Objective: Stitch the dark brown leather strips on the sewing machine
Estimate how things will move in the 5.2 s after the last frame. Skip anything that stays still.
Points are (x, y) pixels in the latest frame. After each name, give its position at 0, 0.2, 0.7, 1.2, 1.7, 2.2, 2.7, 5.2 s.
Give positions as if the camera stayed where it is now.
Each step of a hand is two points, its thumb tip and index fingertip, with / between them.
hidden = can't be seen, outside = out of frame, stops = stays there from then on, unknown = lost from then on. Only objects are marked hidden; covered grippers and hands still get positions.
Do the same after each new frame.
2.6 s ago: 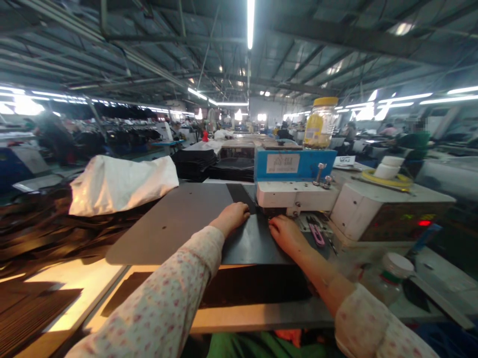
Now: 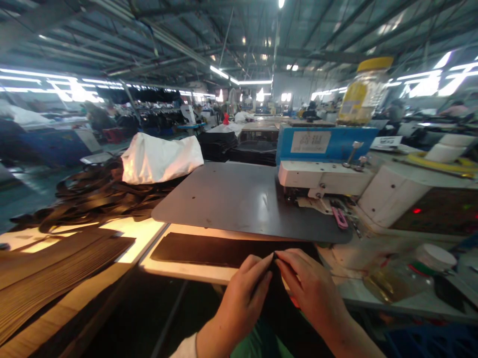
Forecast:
dark brown leather strip: (278, 303) (278, 309) (272, 300) (281, 304) (280, 316) (285, 317) (278, 312) (224, 256)
left hand: (269, 276)/(277, 254) (271, 283)/(278, 258) (271, 285)/(279, 263) (269, 280)/(276, 272) (269, 274)/(270, 284) (272, 276)/(275, 282) (271, 274)/(273, 284) (137, 244)/(137, 246)
right hand: (282, 263)/(273, 256) (284, 264)/(275, 260) (278, 262)/(273, 263) (282, 264)/(274, 261) (279, 270)/(270, 266) (281, 267)/(274, 267) (281, 267)/(270, 264) unknown

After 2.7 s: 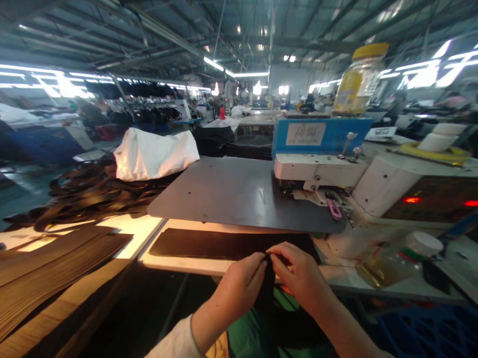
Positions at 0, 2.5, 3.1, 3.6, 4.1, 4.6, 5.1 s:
dark brown leather strip: (270, 298) (247, 245) stops
dark brown leather strip: hidden hidden hidden hidden (277, 222) (290, 241) (291, 240)
left hand: (266, 264)/(268, 274) (134, 240)/(135, 242) unknown

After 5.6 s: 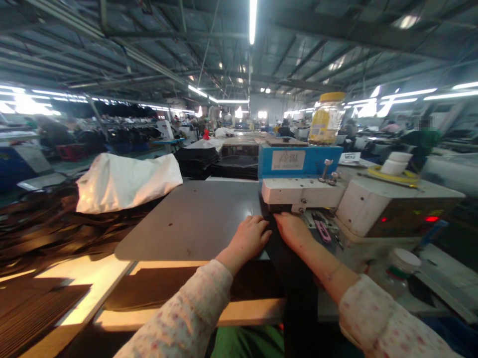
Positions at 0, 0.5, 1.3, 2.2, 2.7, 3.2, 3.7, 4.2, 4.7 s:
dark brown leather strip: (290, 271) (291, 271) (291, 270) (288, 267) (286, 264) (283, 258) (279, 250) (277, 246) (275, 240)

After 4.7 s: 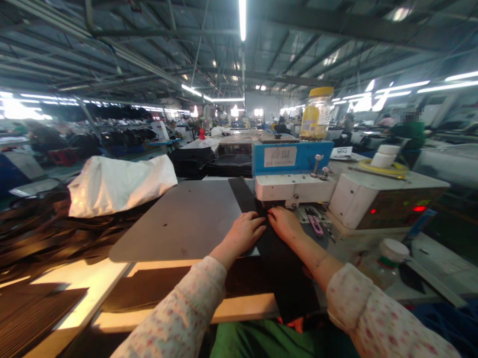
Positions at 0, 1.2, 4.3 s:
dark brown leather strip: (269, 237) (252, 204) (223, 284)
left hand: (265, 227)/(266, 220) (263, 227)/(265, 218) (21, 332)/(12, 335)

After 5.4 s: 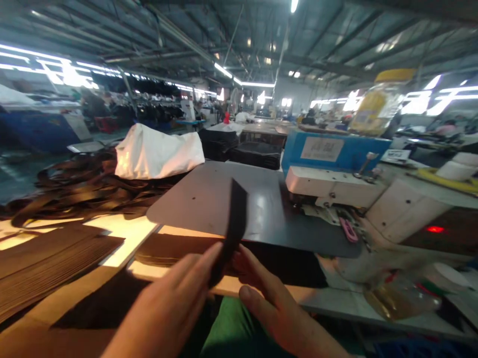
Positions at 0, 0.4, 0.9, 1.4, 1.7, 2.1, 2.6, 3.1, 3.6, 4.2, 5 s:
dark brown leather strip: (226, 254) (300, 258) (309, 265) (306, 261) (307, 260) (308, 259) (309, 258) (309, 259) (306, 256) (302, 252) (296, 238)
left hand: (221, 294)/(239, 258) (305, 302)/(322, 278) (289, 230)/(289, 223) (290, 227)/(290, 220) (289, 226)/(289, 219) (289, 223)/(289, 217) stops
right hand: (247, 289)/(241, 252) (312, 243)/(296, 239) (305, 225)/(303, 220) (299, 215)/(298, 212) (300, 213)/(294, 207) (298, 211)/(291, 206) (298, 209)/(291, 206) stops

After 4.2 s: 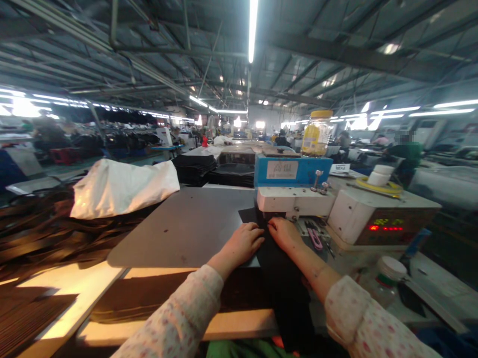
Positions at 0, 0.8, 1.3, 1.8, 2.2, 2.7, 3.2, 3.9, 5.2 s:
dark brown leather strip: (280, 268) (273, 255) (270, 247) (270, 248) (270, 240) (263, 224) (251, 208) (240, 201) (205, 287)
left hand: (264, 238)/(266, 231) (263, 238)/(266, 232) (263, 238)/(266, 232) (264, 239)/(266, 232) (264, 239)/(267, 232) (264, 238)/(266, 230) (255, 230)/(263, 227) (245, 226)/(245, 224) (176, 307)/(183, 309)
right hand: (270, 225)/(268, 226) (270, 224)/(267, 225) (270, 224)/(268, 225) (270, 224)/(268, 226) (270, 223)/(269, 226) (270, 224)/(269, 227) (271, 224)/(269, 226) (274, 236)/(268, 233) unknown

